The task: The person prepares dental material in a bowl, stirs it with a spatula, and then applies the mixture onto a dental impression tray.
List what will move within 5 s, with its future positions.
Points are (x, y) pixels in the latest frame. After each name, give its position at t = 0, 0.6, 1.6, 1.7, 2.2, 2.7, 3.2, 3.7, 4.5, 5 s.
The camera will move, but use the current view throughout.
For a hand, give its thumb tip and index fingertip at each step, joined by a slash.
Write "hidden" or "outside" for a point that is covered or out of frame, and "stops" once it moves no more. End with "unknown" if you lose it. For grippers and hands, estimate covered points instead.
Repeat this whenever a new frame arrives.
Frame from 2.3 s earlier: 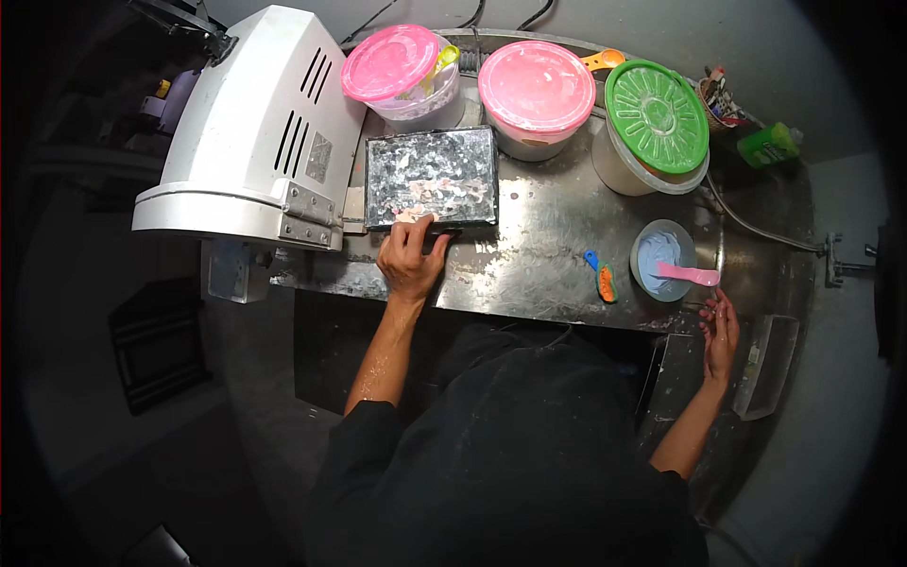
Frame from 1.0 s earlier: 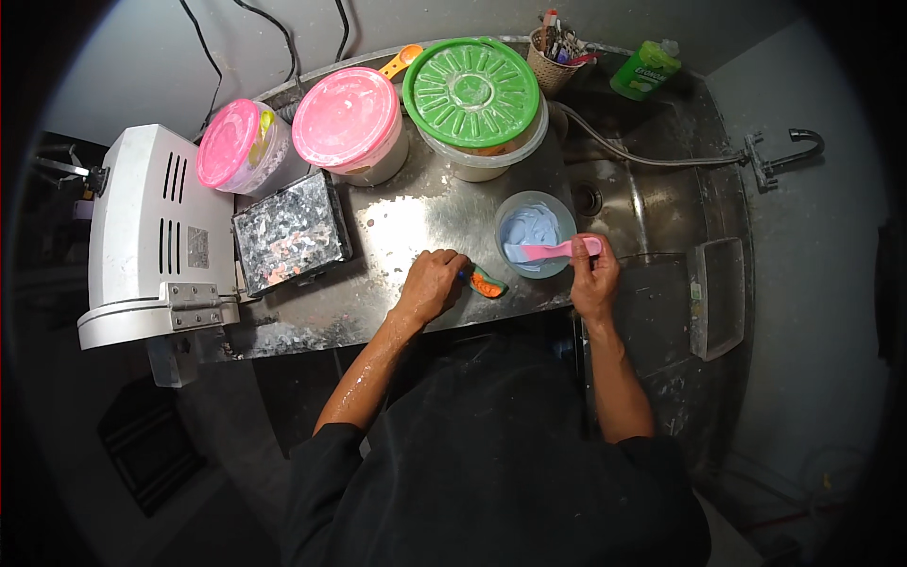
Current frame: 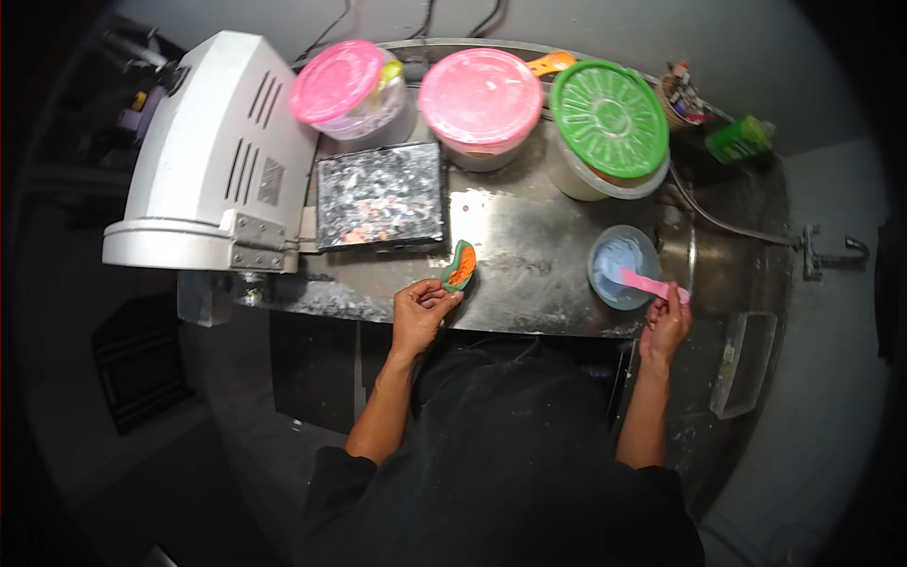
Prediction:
pink spatula: (649, 285) (548, 248) (471, 225) (463, 225) (465, 242) (604, 221) (668, 274) (659, 275) (638, 281) (659, 277)
green and orange dental impression tray: (459, 268) (431, 248) (414, 241) (415, 241) (417, 238) (420, 239) (421, 241) (400, 236) (388, 232) (408, 236)
left hand: (460, 293)/(452, 284) (425, 271)/(418, 264) (419, 259)/(417, 262) (421, 259)/(418, 261) (420, 260)/(417, 266) (421, 260)/(418, 265) (414, 260)/(407, 260) (411, 251)/(411, 250) (403, 251)/(401, 252) (413, 253)/(410, 248)
right hand: (674, 279)/(668, 282) (591, 231)/(578, 234) (496, 208)/(492, 214) (483, 207)/(481, 213) (485, 223)/(484, 227) (634, 223)/(625, 226) (698, 282)/(691, 287) (684, 280)/(680, 278) (656, 274)/(654, 274) (686, 285)/(680, 285)

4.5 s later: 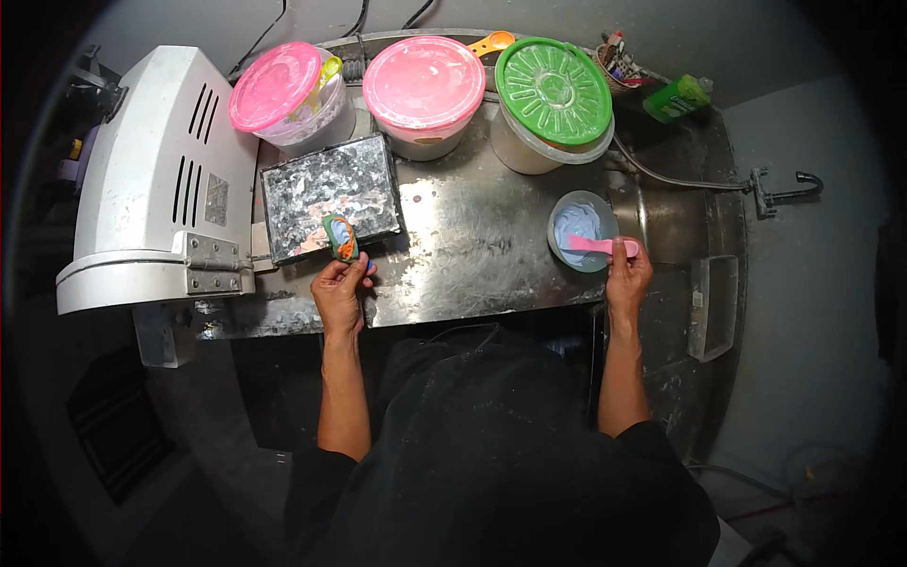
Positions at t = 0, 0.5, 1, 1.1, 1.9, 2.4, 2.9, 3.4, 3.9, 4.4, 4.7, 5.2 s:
pink spatula: (599, 245) (619, 237) (409, 222) (396, 227) (499, 208) (638, 225) (639, 232) (638, 234) (637, 237) (630, 240) (624, 243) (611, 239)
green and orange dental impression tray: (342, 238) (359, 240) (360, 238) (359, 240) (364, 236) (362, 240) (353, 241) (354, 241) (356, 236) stops
left hand: (362, 254)/(360, 255) (372, 254)/(368, 250) (377, 252)/(375, 255) (378, 252)/(376, 255) (378, 252)/(377, 249) (375, 252)/(373, 246) (377, 251)/(378, 250) (377, 247)/(381, 245) (372, 254)/(373, 259) (370, 249)/(368, 261) stops
right hand: (618, 235)/(615, 235) (648, 240)/(643, 241) (444, 204)/(443, 202) (424, 212)/(425, 210) (542, 200)/(531, 199) (667, 232)/(657, 235) (667, 239)/(658, 243) unknown

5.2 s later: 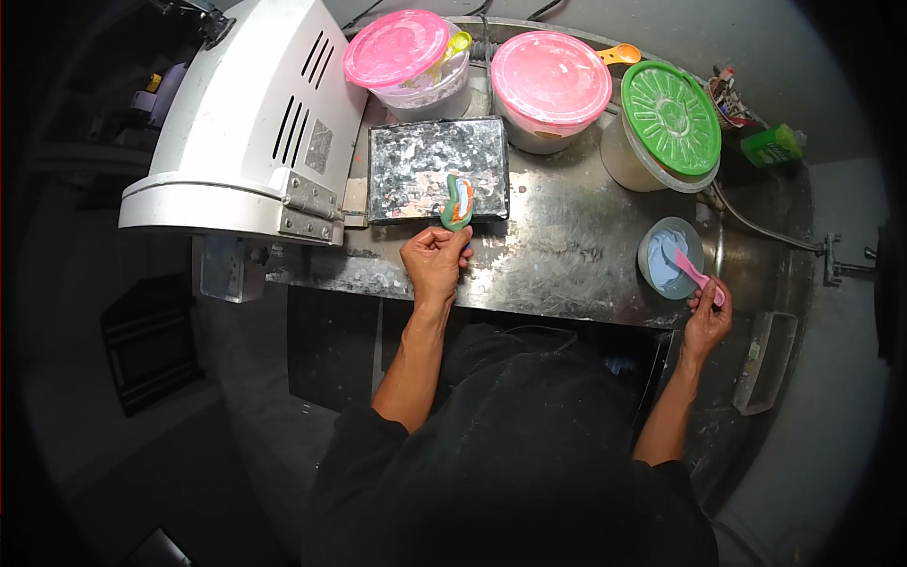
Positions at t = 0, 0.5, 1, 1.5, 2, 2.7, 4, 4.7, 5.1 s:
pink spatula: (693, 271) (692, 273) (697, 277) (675, 281) (694, 277) (517, 198) (677, 237) (672, 279) (688, 278)
right hand: (711, 279)/(709, 273) (711, 280)/(709, 273) (708, 282)/(711, 273) (695, 281)/(692, 278) (717, 285)/(711, 287) (544, 189)/(542, 186) (710, 250)/(701, 245) (693, 279)/(690, 276) (712, 285)/(704, 282)

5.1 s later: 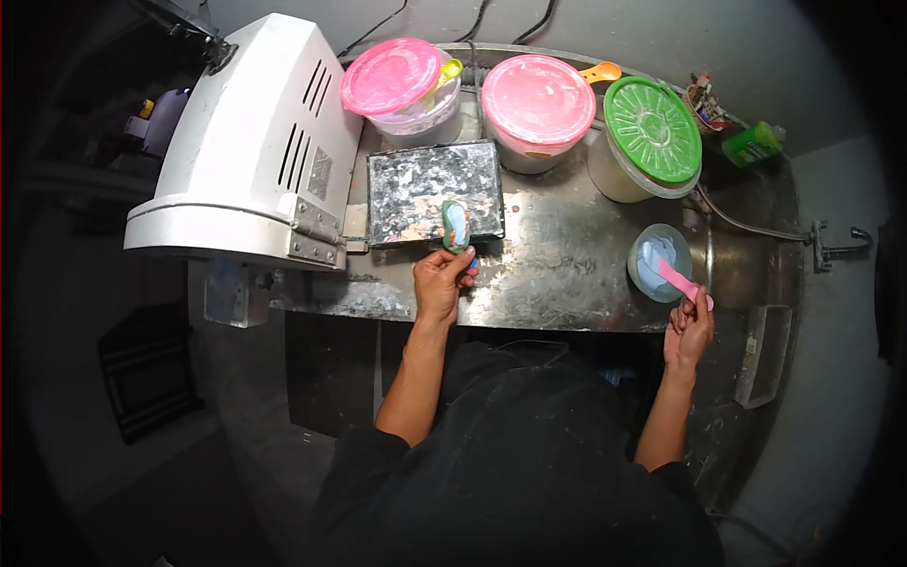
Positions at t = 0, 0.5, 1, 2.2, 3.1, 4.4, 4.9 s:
pink spatula: (679, 281) (515, 228) (577, 223) (670, 282) stops
green and orange dental impression tray: (455, 227) (452, 226) (453, 228) (434, 231) (490, 245) (650, 299) (578, 280)
left hand: (468, 246)/(465, 253) (470, 243)/(464, 255) (472, 245)/(466, 256) (449, 246)/(441, 258) (494, 265)/(485, 272) (618, 302)/(607, 302) (539, 296)/(537, 298)
right hand: (702, 284)/(694, 282) (540, 223)/(540, 217) (615, 225)/(608, 218) (476, 243)/(498, 232) (522, 260)/(524, 251) (703, 284)/(681, 279) (833, 269)/(833, 266)

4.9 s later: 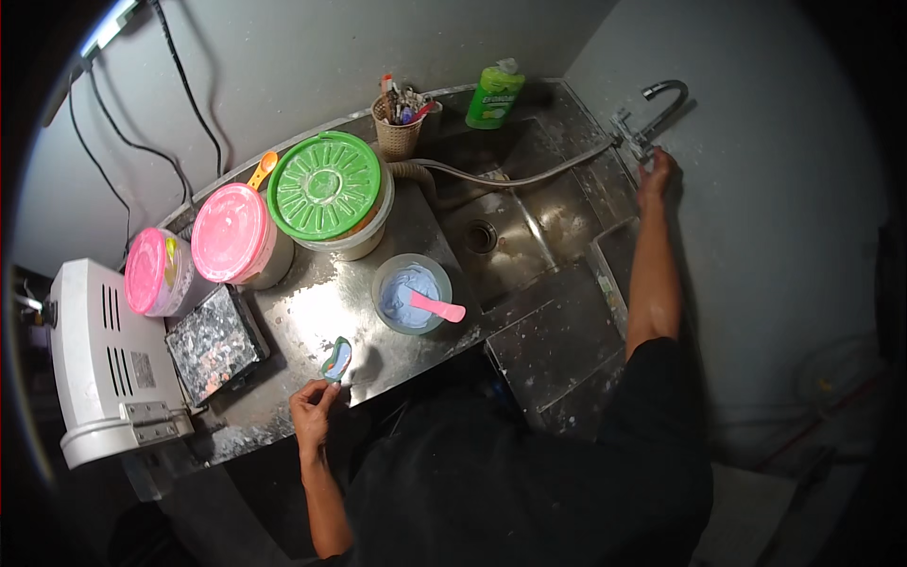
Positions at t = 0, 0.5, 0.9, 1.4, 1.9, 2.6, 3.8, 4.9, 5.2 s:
pink spatula: (432, 305) (432, 305) (432, 305) (432, 305) (432, 305) (432, 305) (435, 302) (341, 362) (350, 375)
green and orange dental impression tray: (337, 360) (332, 360) (339, 354) (331, 368) (367, 364) (378, 350) stops
translucent mixing bowl of blue paste: (411, 293) (411, 293) (411, 293) (411, 293) (411, 293) (411, 293) (412, 292) (303, 348) (310, 353)
left hand: (336, 380)/(337, 383) (336, 381)/(336, 384) (343, 374)/(345, 378) (340, 389)/(341, 389) (374, 382)/(375, 383) (387, 364)/(383, 381) (361, 266)/(378, 271) (270, 338)/(297, 310) (279, 342)/(308, 318)
right hand: (659, 145)/(660, 142) (588, 144)/(589, 144) (557, 144)/(549, 142) (627, 150)/(642, 142) (638, 145)/(642, 151) (482, 273)/(476, 270) (442, 304)/(456, 297) (365, 357)/(367, 355) (383, 370)/(380, 371)

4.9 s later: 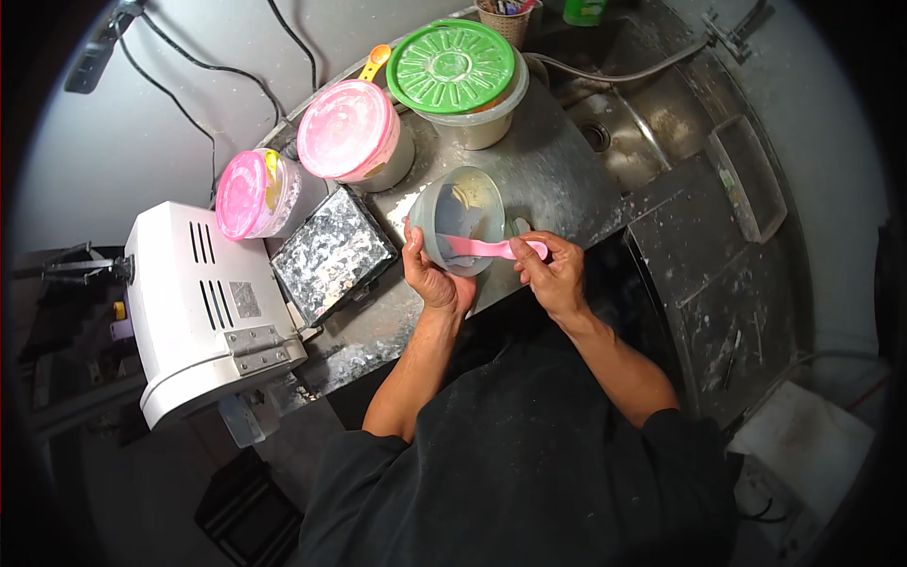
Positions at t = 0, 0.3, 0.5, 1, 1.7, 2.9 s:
pink spatula: (488, 248) (498, 263) (529, 267) (557, 259) (544, 255) (546, 254)
translucent mixing bowl of blue paste: (458, 220) (460, 232) (457, 241) (426, 275) (421, 283) (431, 281)
left hand: (406, 225)/(435, 194) (415, 232)/(444, 206) (416, 239)/(444, 215) (382, 272)/(413, 246) (379, 278)/(411, 253) (387, 272)/(422, 249)
right hand: (514, 241)/(514, 240) (534, 255)/(528, 258) (562, 267)/(558, 270) (584, 268)/(584, 267) (561, 265)/(570, 260) (561, 264)/(569, 259)

